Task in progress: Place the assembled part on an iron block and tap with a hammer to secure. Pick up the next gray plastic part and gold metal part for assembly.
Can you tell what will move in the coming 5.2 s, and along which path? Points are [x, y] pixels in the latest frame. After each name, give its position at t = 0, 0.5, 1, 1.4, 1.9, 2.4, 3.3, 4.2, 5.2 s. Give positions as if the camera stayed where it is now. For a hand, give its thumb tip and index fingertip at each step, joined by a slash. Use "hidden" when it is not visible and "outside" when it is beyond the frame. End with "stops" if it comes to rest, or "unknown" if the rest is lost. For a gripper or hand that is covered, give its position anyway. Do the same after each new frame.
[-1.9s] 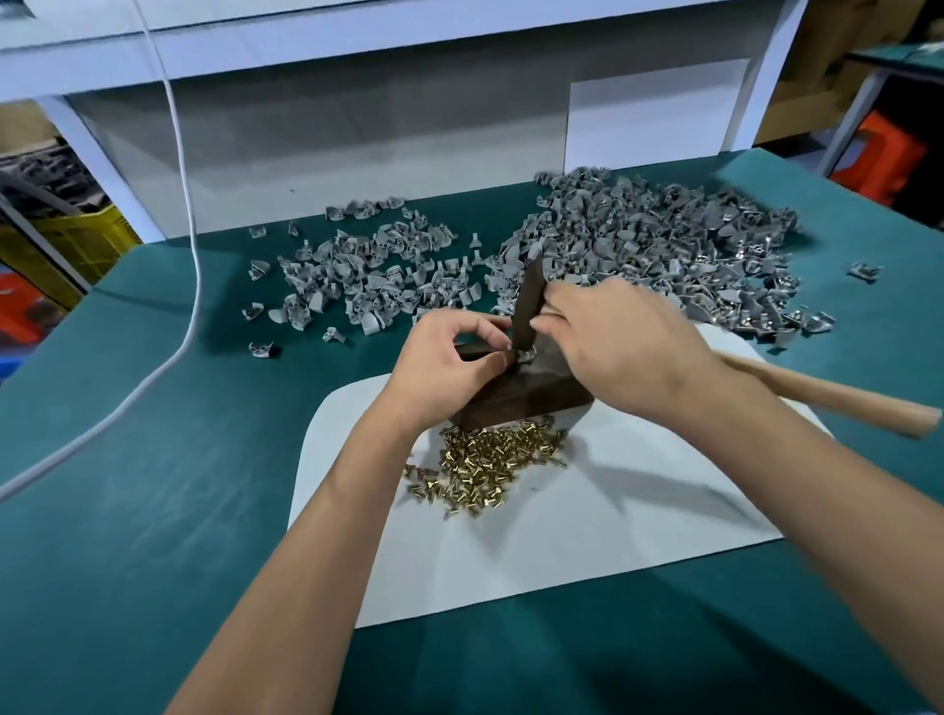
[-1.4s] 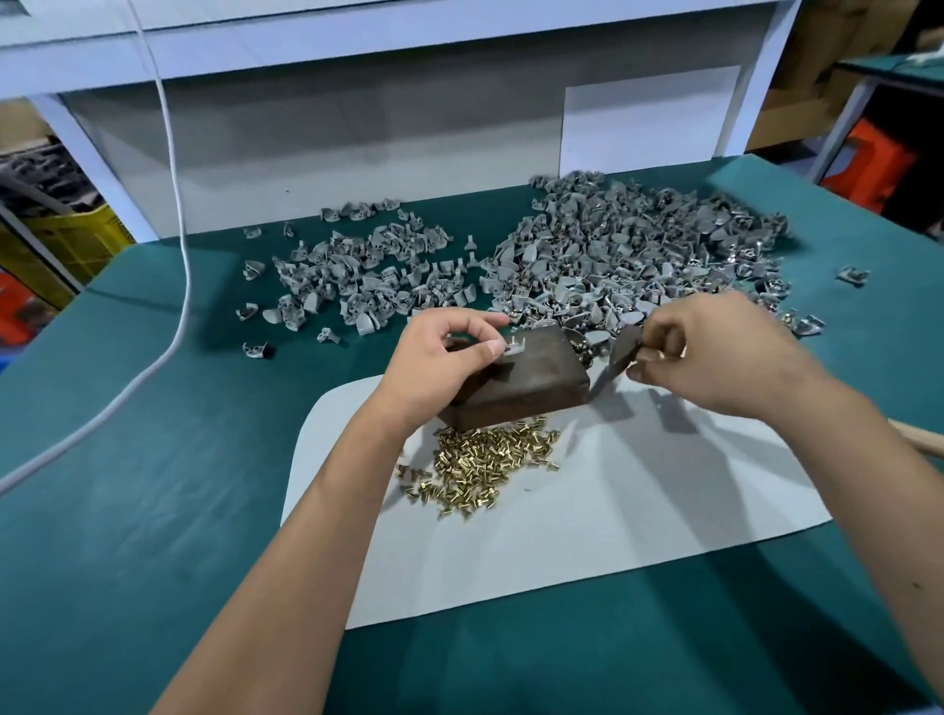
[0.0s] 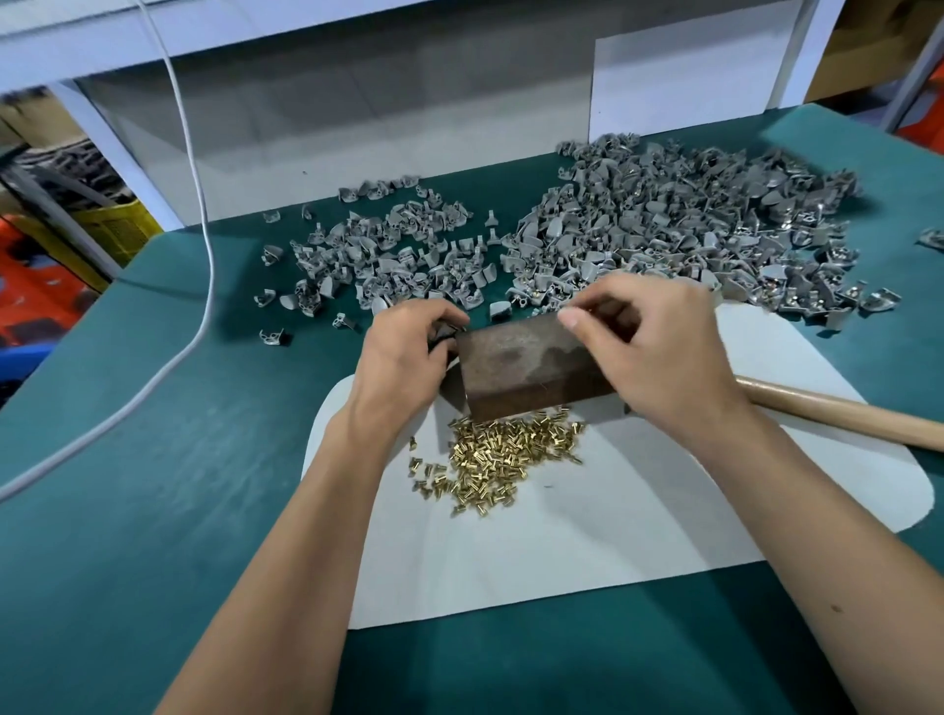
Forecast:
gray plastic part: hidden [450, 338] [431, 287] [483, 277] [551, 299] [554, 298] [550, 304] [567, 313] [574, 297]
gold metal rivet: hidden hidden hidden [529, 308] [560, 308] [558, 300] [554, 312] hidden hidden
left hand: [442, 347]/[463, 325] [439, 347]/[452, 335] [424, 285]/[419, 293] [476, 288]/[473, 275] [544, 320]/[537, 300] [551, 321]/[541, 301] [543, 321]/[540, 312] [557, 325]/[557, 323] [565, 329]/[557, 282]
right hand: [566, 315]/[566, 310] [428, 527]/[431, 484] [455, 443]/[460, 446] [548, 312]/[536, 309] [569, 286]/[558, 285] [570, 288]/[559, 286] [566, 297]/[560, 299] [579, 314]/[571, 314] [589, 287]/[588, 292]

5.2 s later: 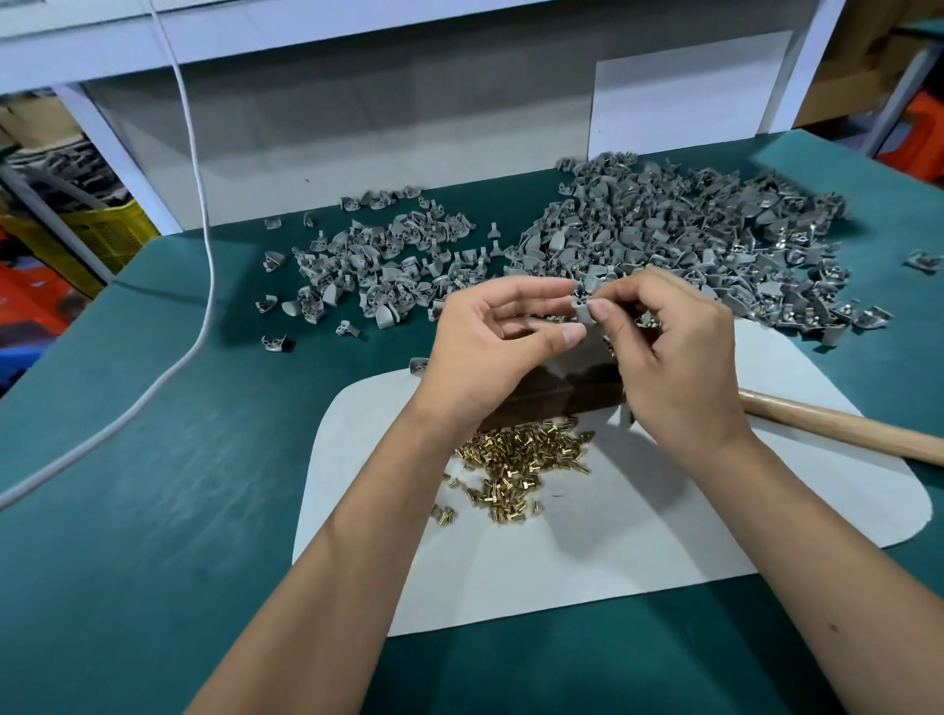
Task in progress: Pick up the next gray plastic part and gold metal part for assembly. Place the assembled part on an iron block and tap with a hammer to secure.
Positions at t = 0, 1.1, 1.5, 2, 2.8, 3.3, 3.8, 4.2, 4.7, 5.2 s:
wooden-handled hammer: [789, 413] [789, 413] [789, 413] [653, 377] [549, 279] [783, 343] [545, 303] [813, 357] [553, 229] [645, 308]
gray plastic part: [584, 308] [559, 323] [565, 319] [527, 349] [532, 350] [532, 349] [524, 352] stops
gold metal rivet: hidden [564, 320] [569, 316] [523, 345] stops
left hand: [575, 339]/[567, 293] [570, 355]/[554, 312] [569, 350]/[561, 312] [528, 356]/[517, 346] [517, 361]/[511, 355] [518, 360]/[512, 352] [517, 362]/[512, 353] [519, 361]/[508, 354] [520, 356]/[511, 349] [510, 349]/[514, 346]
right hand: [599, 298]/[598, 303] [582, 321]/[577, 321] [591, 319]/[586, 317] [663, 405]/[692, 387] [557, 288]/[569, 307] [552, 284]/[573, 303] [551, 312]/[567, 332] [551, 304]/[579, 323] [551, 260]/[567, 273] [643, 322]/[681, 338]

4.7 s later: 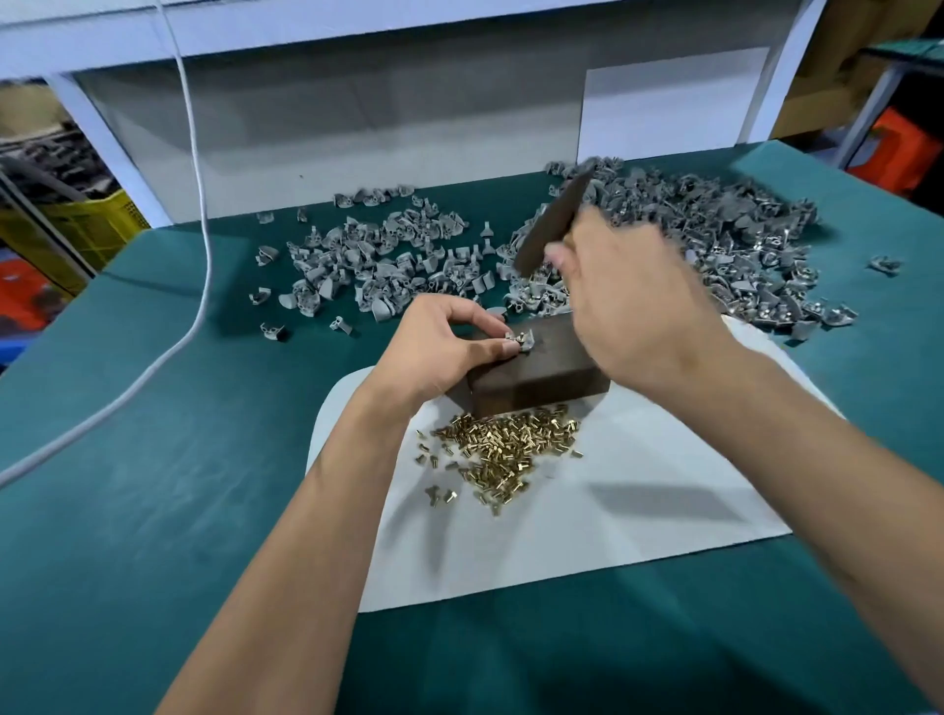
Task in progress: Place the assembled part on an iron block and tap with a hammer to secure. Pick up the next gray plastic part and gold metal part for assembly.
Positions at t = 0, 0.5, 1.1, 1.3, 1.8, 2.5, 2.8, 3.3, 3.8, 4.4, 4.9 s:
wooden-handled hammer: [556, 220] [635, 296] [755, 393] stops
gray plastic part: hidden hidden hidden hidden hidden hidden [423, 366] [476, 298] [539, 313] [550, 314] [558, 316]
gold metal rivet: hidden hidden hidden hidden hidden [435, 497] [463, 454] [508, 386] [550, 320] [554, 325] [560, 324]
left hand: [514, 348]/[506, 341] [505, 340]/[509, 338] [516, 343]/[522, 340] [514, 336]/[520, 334] [443, 364]/[449, 338] [419, 367]/[428, 352] [426, 370]/[423, 362] [477, 299]/[477, 290] [536, 338]/[534, 300] [546, 343]/[538, 309] [554, 346]/[547, 312]
right hand: [546, 254]/[561, 268] [631, 316]/[666, 330] [590, 336]/[590, 324] [531, 342]/[530, 332] [599, 296]/[610, 303] [431, 491]/[439, 478] [455, 438]/[467, 435] [537, 334]/[527, 324] [558, 321]/[582, 287] [564, 322]/[584, 293] [569, 325]/[584, 303]

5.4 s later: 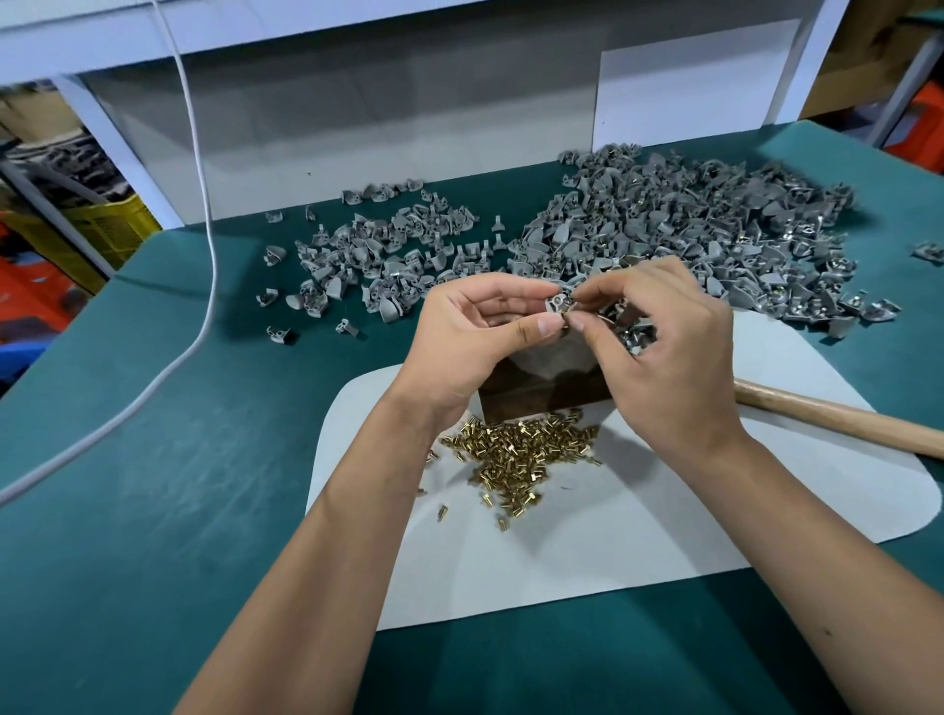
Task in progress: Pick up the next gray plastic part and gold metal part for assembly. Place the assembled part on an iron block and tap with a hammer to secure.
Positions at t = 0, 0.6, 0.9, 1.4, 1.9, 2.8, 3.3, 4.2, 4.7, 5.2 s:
wooden-handled hammer: [785, 404] [785, 404] [785, 404] [785, 404] [785, 404] [603, 268] [579, 236] [560, 278] [550, 289] [575, 255]
gray plastic part: [561, 302] [573, 298] [572, 302] [581, 309] [543, 303] [541, 341] stops
gold metal rivet: [565, 314] [576, 305] [576, 306] hidden hidden [536, 340] stops
left hand: [558, 328]/[555, 295] [574, 335]/[561, 296] [572, 330]/[564, 298] [572, 332]/[583, 320] [562, 320]/[550, 283] [530, 354]/[526, 346] stops
right hand: [580, 309]/[584, 297] [592, 296]/[592, 296] [595, 301]/[590, 296] [602, 315]/[595, 307] [621, 321]/[636, 330] [602, 285]/[625, 320] [583, 245]/[600, 267] [567, 279]/[595, 304] [551, 283]/[574, 303] [577, 260]/[612, 290]

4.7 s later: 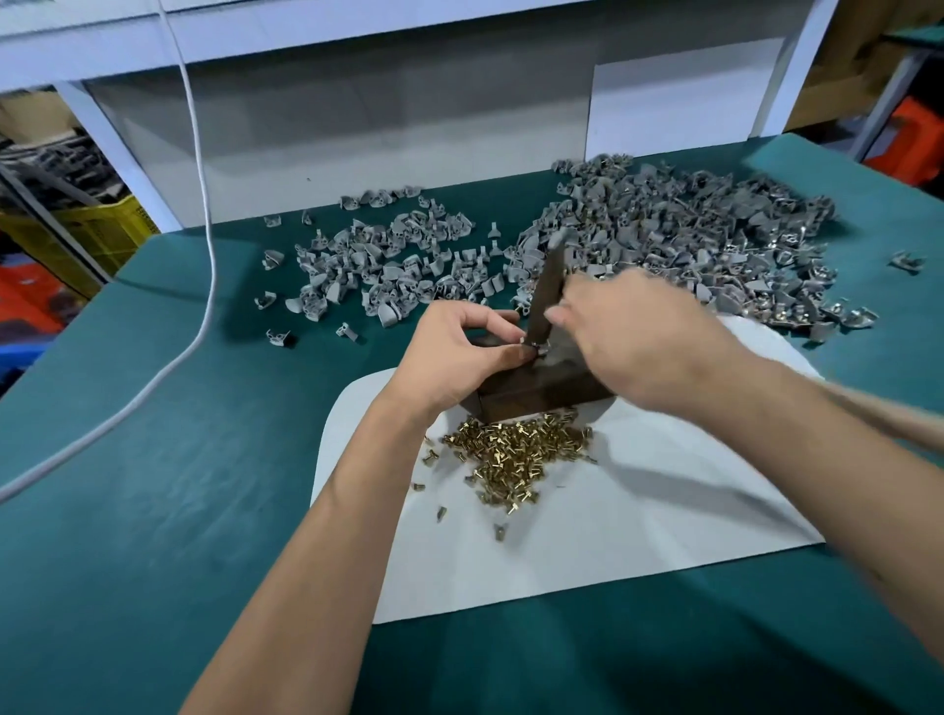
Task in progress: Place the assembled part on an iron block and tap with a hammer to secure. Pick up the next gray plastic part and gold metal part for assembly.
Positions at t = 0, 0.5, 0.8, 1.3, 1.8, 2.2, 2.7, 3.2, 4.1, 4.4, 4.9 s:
wooden-handled hammer: [549, 295] [572, 263] [563, 279] [611, 291] [669, 364] [772, 422] stops
gray plastic part: hidden hidden hidden hidden hidden hidden [498, 318] [496, 316] [479, 297] [437, 287] [429, 290]
left hand: [526, 358]/[523, 349] [528, 358]/[524, 349] [528, 358]/[522, 350] [530, 351]/[528, 343] [528, 342]/[534, 341] [536, 349]/[543, 345] [475, 308]/[482, 315] [492, 306]/[494, 296] [474, 309]/[476, 289] [440, 300]/[435, 288] [436, 298]/[427, 287]
right hand: [550, 289]/[571, 309] [574, 267]/[607, 296] [569, 279]/[599, 299] [608, 304]/[628, 320] [666, 390]/[709, 385] [540, 359]/[537, 333] [557, 291]/[559, 284] [532, 299]/[519, 296] [504, 316]/[509, 308] [570, 300]/[557, 296] [468, 430]/[467, 428]

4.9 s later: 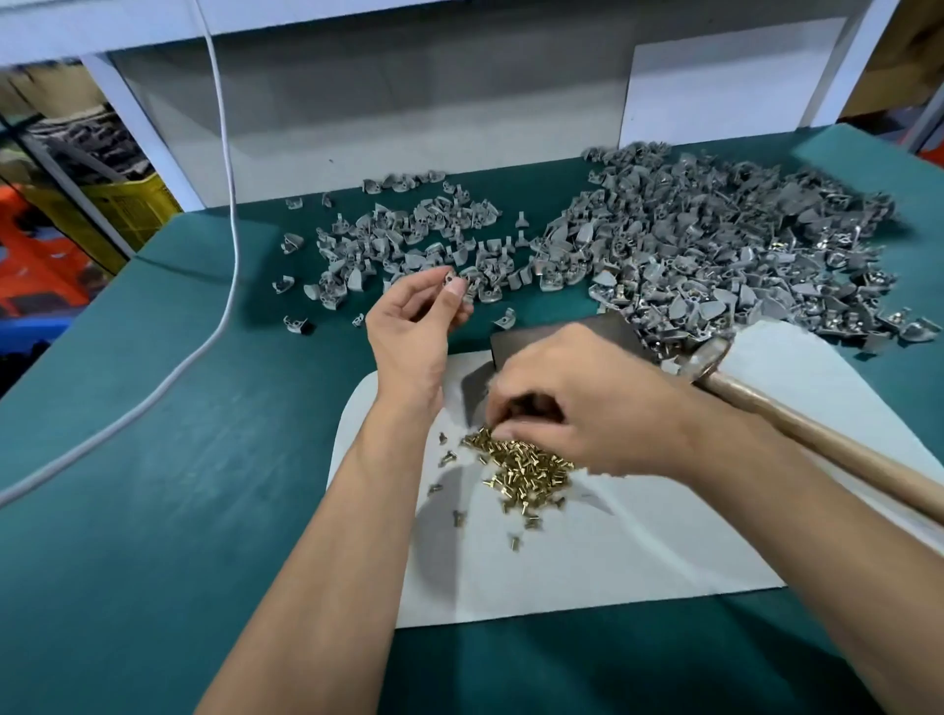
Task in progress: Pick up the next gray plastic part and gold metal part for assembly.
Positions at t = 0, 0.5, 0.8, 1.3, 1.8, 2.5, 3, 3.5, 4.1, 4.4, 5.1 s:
gray plastic part: [453, 282] [453, 279] [464, 281] [508, 297] [549, 312] [554, 309] [568, 306] [562, 307] [587, 313] [583, 319] [583, 329]
gold metal rivet: hidden hidden hidden hidden [565, 328] [562, 320] [567, 319] [572, 318] [593, 316] [589, 318] [591, 329]
left hand: [460, 291]/[451, 278] [460, 289]/[452, 279] [468, 293]/[462, 280] [502, 311]/[504, 289] [542, 326]/[551, 296] [554, 330]/[555, 301] [575, 327]/[561, 304] [562, 323]/[559, 299] [580, 336]/[574, 299] [589, 352]/[575, 307] [590, 350]/[584, 318]
right hand: [491, 433]/[490, 431] [448, 525]/[446, 524] [462, 462]/[466, 465] [562, 335]/[559, 331] [585, 325]/[583, 294] [575, 312]/[573, 309] [588, 308]/[584, 307] [591, 318]/[584, 308] [613, 306]/[609, 310] [605, 308]/[601, 314] [607, 325]/[599, 324]

